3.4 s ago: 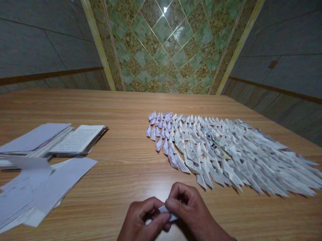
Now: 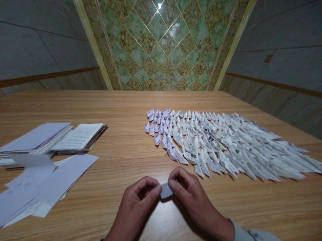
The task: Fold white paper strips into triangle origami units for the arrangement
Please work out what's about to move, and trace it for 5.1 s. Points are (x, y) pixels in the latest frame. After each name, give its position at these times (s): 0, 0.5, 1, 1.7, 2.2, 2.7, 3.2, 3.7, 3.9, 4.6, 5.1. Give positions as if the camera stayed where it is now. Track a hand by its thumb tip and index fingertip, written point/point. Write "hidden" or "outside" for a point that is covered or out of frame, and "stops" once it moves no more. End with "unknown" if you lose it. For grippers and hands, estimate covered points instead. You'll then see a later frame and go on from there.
small pale lavender origami boat: (166, 191) (166, 192) (163, 197) (164, 196) (164, 187) (162, 180) (163, 185) (162, 187) (159, 184) (156, 178) (135, 142)
left hand: (163, 187)/(161, 194) (165, 190)/(164, 195) (163, 190)/(162, 200) (164, 189)/(165, 197) (153, 180)/(155, 186) (147, 174)/(148, 181) (151, 177)/(149, 184) (165, 186)/(153, 176) (160, 178)/(151, 167) (146, 163)/(147, 156) (133, 163)/(130, 153)
right hand: (168, 180)/(170, 189) (167, 183)/(169, 191) (164, 190)/(165, 195) (165, 187)/(165, 193) (173, 176)/(172, 185) (176, 175)/(173, 177) (164, 189)/(169, 197) (164, 190)/(168, 192) (166, 186)/(168, 188) (168, 180)/(164, 183) (139, 146)/(134, 146)

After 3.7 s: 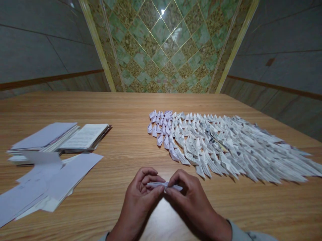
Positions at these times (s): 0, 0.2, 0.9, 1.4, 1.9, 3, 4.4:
small pale lavender origami boat: (165, 185) (160, 184) (154, 181) (132, 144) (142, 126) (147, 122) (142, 126)
left hand: (167, 184)/(155, 175) (162, 177)/(154, 166) (149, 162)/(150, 156) (136, 162)/(133, 153) (134, 163)/(133, 153) (139, 164)/(138, 156) (142, 165)/(142, 158)
right hand: (166, 189)/(169, 191) (168, 185)/(170, 187) (170, 179)/(166, 182) (142, 146)/(137, 146) (138, 133)/(140, 128) (139, 132)/(140, 127) (145, 133)/(145, 133)

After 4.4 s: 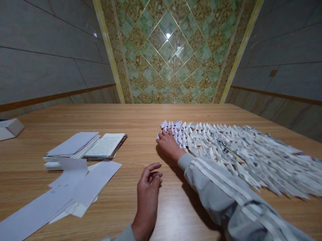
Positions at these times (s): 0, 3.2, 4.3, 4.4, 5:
small white rectangular paper sheet: hidden (191, 209) (192, 200) stops
left hand: (161, 173)/(159, 166) outside/(174, 214) (183, 206)/(183, 190) (183, 205)/(183, 181) (188, 219)/(193, 207)
right hand: (159, 142)/(159, 142) (206, 225)/(192, 226) (201, 203)/(207, 210) (200, 203)/(208, 209) (202, 201)/(209, 206)

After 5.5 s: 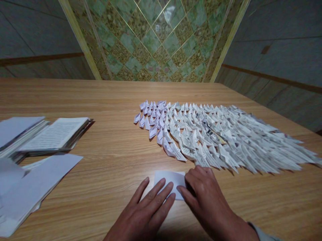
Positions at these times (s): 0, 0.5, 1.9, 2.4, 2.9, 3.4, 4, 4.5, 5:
small white rectangular paper sheet: (170, 185) (169, 185) (164, 185) (163, 182) (164, 198) (167, 198) (166, 195) stops
left hand: (162, 227)/(174, 197) (158, 228)/(175, 196) (155, 198)/(159, 197) (151, 193)/(155, 194) (161, 222)/(168, 213) (155, 215)/(163, 213) (153, 210)/(161, 216) (152, 211)/(163, 201) (153, 211)/(162, 202)
right hand: (180, 185)/(186, 191) (181, 191)/(173, 185) (172, 193)/(174, 199) (171, 189)/(172, 196) (169, 216)/(165, 216) (175, 206)/(176, 213) (168, 192)/(168, 192) (167, 189)/(165, 184) (173, 180)/(170, 176)

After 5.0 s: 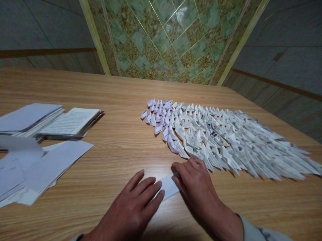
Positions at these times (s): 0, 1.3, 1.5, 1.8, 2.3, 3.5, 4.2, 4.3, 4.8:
small white rectangular paper sheet: (169, 187) (161, 184) (159, 185) (162, 186) (166, 190) (163, 186) (166, 186) stops
left hand: (155, 200)/(163, 194) (146, 207)/(158, 194) (140, 194)/(149, 187) (151, 198)/(165, 193) (152, 204)/(158, 206) (162, 195)/(152, 195) (158, 199)/(165, 197) (161, 201)/(165, 201) (163, 200)/(166, 198)
right hand: (175, 175)/(172, 171) (169, 200)/(168, 199) (163, 210)/(162, 183) (170, 195)/(159, 178) (178, 187)/(173, 190) (166, 200)/(173, 200) (165, 201)/(171, 194) stops

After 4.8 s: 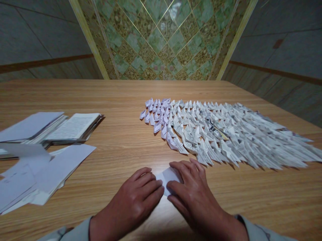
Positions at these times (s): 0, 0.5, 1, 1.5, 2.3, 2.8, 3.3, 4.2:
small white rectangular paper sheet: (167, 181) (168, 183) (166, 182) (168, 192) (168, 191) (168, 191) (168, 190) (169, 187)
left hand: (163, 193)/(167, 192) (161, 194)/(168, 192) (161, 197)/(168, 193) (162, 211)/(169, 203) (156, 210)/(170, 204) (157, 213)/(168, 204) (155, 212)/(174, 206) (170, 229)/(175, 203)
right hand: (167, 195)/(170, 189) (167, 190)/(170, 198) (169, 189)/(171, 198) (177, 205)/(180, 210) (174, 194)/(178, 196) (174, 190)/(176, 190) (177, 189)/(177, 186) (176, 193)/(176, 181)

